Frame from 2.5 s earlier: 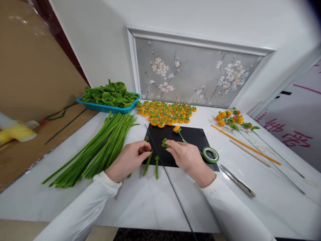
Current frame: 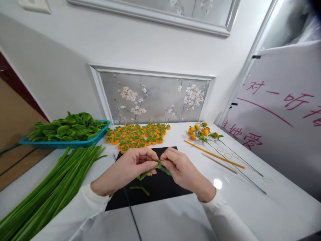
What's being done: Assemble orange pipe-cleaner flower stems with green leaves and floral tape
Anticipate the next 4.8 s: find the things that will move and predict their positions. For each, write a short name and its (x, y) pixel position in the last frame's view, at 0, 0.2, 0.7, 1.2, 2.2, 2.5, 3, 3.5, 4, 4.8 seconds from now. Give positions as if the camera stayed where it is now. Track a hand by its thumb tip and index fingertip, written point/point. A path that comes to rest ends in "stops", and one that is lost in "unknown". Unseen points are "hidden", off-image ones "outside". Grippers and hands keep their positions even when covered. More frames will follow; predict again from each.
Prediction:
green pipe-cleaner leaf piece: (151, 169) (152, 173) (154, 167) (153, 167) (153, 167) (152, 165) (155, 164) (159, 162) stops
left hand: (160, 161)/(160, 163) (160, 166)/(162, 167) (159, 160)/(163, 158) (158, 157)/(162, 149) (159, 160)/(163, 160) (158, 156)/(161, 159) (159, 156)/(159, 157) (161, 162)/(159, 163) (161, 165)/(162, 162) (162, 166)/(159, 175)
right hand: (164, 161)/(163, 167) (164, 163)/(164, 170) (167, 158)/(162, 161) (167, 158)/(160, 154) (168, 159)/(163, 164) (168, 159)/(164, 161) (166, 161)/(157, 161) (166, 159)/(160, 163) (168, 157)/(165, 162) (166, 157)/(166, 164)

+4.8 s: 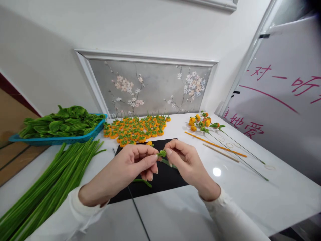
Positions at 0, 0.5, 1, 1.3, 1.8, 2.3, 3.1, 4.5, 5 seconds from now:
green pipe-cleaner leaf piece: (160, 155) (159, 158) (155, 166) (154, 165) (152, 162) (127, 176) (93, 194) stops
short green pipe-cleaner piece: (143, 181) (143, 181) (143, 181) (143, 181) (143, 181) (140, 184) (144, 174) (148, 182) (152, 185)
right hand: (167, 150)/(166, 157) (168, 151)/(167, 157) (167, 153)/(165, 158) (168, 149)/(163, 152) (160, 157)/(155, 147) (144, 183)/(144, 182) (152, 171)/(149, 176) (157, 170)/(150, 177) (156, 176)/(152, 185)

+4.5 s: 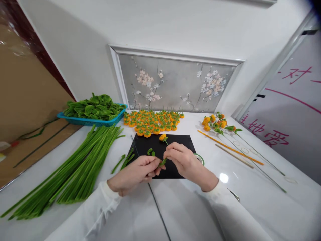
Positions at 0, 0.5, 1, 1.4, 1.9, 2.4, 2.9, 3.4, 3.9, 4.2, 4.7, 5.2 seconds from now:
short green pipe-cleaner piece: (162, 163) (166, 166) (163, 163) (163, 164) (163, 166) (161, 161) (160, 161) (160, 164) (154, 172) (155, 173) (154, 172) (160, 166)
left hand: (166, 160)/(164, 172) (168, 169)/(168, 176) (165, 167)/(163, 173) (165, 166)/(161, 175) (166, 167)/(159, 178) (163, 161)/(164, 171) (161, 159)/(159, 172) (162, 162)/(158, 171) (164, 169)/(161, 175) (163, 167)/(161, 174) stops
right hand: (171, 155)/(164, 160) (169, 160)/(165, 167) (167, 159)/(163, 164) (167, 160)/(163, 165) (167, 161)/(164, 168) (168, 156)/(163, 161) (164, 162)/(161, 165) (165, 160)/(162, 167) stops

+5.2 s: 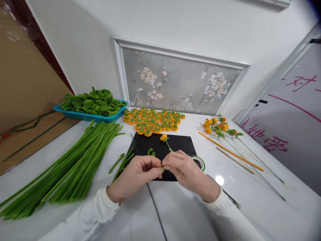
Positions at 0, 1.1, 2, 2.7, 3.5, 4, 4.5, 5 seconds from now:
short green pipe-cleaner piece: (162, 167) (158, 171) (160, 165) (164, 166) (160, 161) (164, 167) (161, 161) (163, 166)
left hand: (163, 170)/(161, 175) (163, 167)/(164, 176) (163, 162)/(159, 173) (164, 171)/(162, 182) (155, 163)/(157, 170) (158, 169)/(159, 179) (155, 162)/(159, 165) (156, 167)/(159, 175)
right hand: (167, 164)/(164, 170) (170, 161)/(162, 167) (169, 161)/(160, 164) (172, 159)/(166, 163) (164, 173)/(162, 176) (166, 162)/(167, 167) (165, 167)/(161, 172) (168, 160)/(164, 164)

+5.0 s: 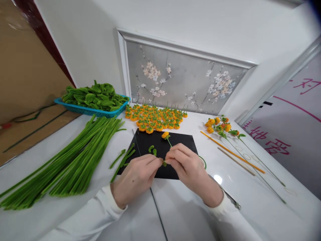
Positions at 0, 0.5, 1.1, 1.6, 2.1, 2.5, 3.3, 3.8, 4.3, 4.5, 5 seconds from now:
left hand: (157, 164)/(159, 172) (161, 165)/(161, 175) (162, 171)/(162, 182) (159, 161)/(161, 166) (162, 168)/(161, 179) (161, 165)/(160, 176) (158, 163)/(159, 170) (158, 164)/(161, 173) (159, 163)/(161, 173) (157, 164)/(164, 166) (158, 161)/(159, 170)
right hand: (170, 157)/(166, 162) (172, 160)/(167, 165) (167, 160)/(165, 165) (169, 161)/(168, 168) (171, 157)/(174, 166) (176, 156)/(170, 148) (170, 159)/(163, 155) (164, 165)/(164, 161) (166, 158)/(166, 164) (164, 157)/(171, 169) (173, 159)/(162, 156)

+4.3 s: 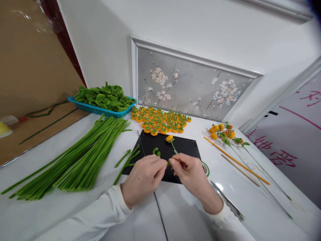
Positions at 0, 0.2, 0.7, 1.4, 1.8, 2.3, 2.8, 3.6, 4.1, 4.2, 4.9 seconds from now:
left hand: (164, 164)/(166, 174) (163, 166)/(169, 167) (164, 162)/(164, 172) (163, 164)/(164, 168) (162, 163)/(163, 165) (168, 163)/(171, 156) (170, 166)/(171, 171) (171, 169)/(169, 176) (173, 170)/(171, 173) (173, 168)/(171, 170) (171, 164)/(169, 171)
right hand: (171, 160)/(171, 166) (170, 159)/(176, 171) (179, 162)/(168, 158) (172, 157)/(168, 163) (170, 160)/(165, 160) (177, 158)/(173, 160) (174, 162)/(170, 148) (173, 163)/(170, 167) (173, 163)/(168, 162) (171, 164)/(168, 162) (173, 159)/(167, 158)

